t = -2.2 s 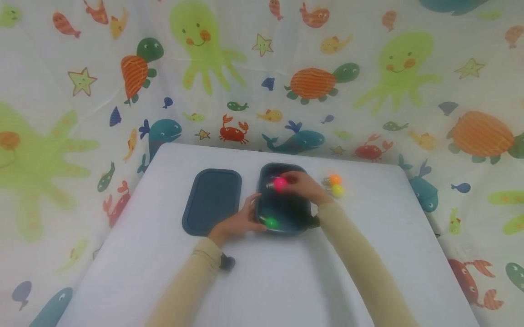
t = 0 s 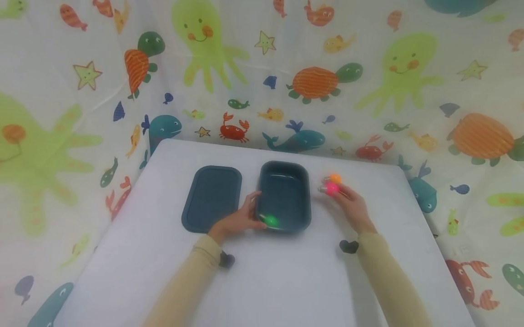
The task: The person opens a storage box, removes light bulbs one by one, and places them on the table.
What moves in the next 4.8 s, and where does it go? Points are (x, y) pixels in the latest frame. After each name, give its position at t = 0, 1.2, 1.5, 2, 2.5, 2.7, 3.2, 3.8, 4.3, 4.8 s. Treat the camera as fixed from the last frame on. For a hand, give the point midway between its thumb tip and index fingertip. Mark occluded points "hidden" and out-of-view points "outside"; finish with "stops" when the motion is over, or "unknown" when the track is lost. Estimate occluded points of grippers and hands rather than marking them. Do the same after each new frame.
pink light bulb: (331, 188) (335, 201) stops
right hand: (329, 189) (341, 197) (342, 186) (320, 174) (303, 172) (295, 173) (273, 185) (260, 206) (263, 222) (263, 226)

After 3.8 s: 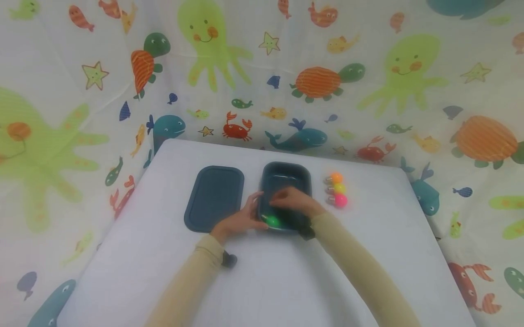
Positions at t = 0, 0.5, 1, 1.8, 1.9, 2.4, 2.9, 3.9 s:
green light bulb: (272, 221) (272, 221) (274, 225) (279, 197) (281, 193) (292, 182) (304, 181) (344, 207)
right hand: (266, 203) (269, 219) (270, 223) (276, 201) (277, 194) (289, 179) (304, 178) (347, 206)

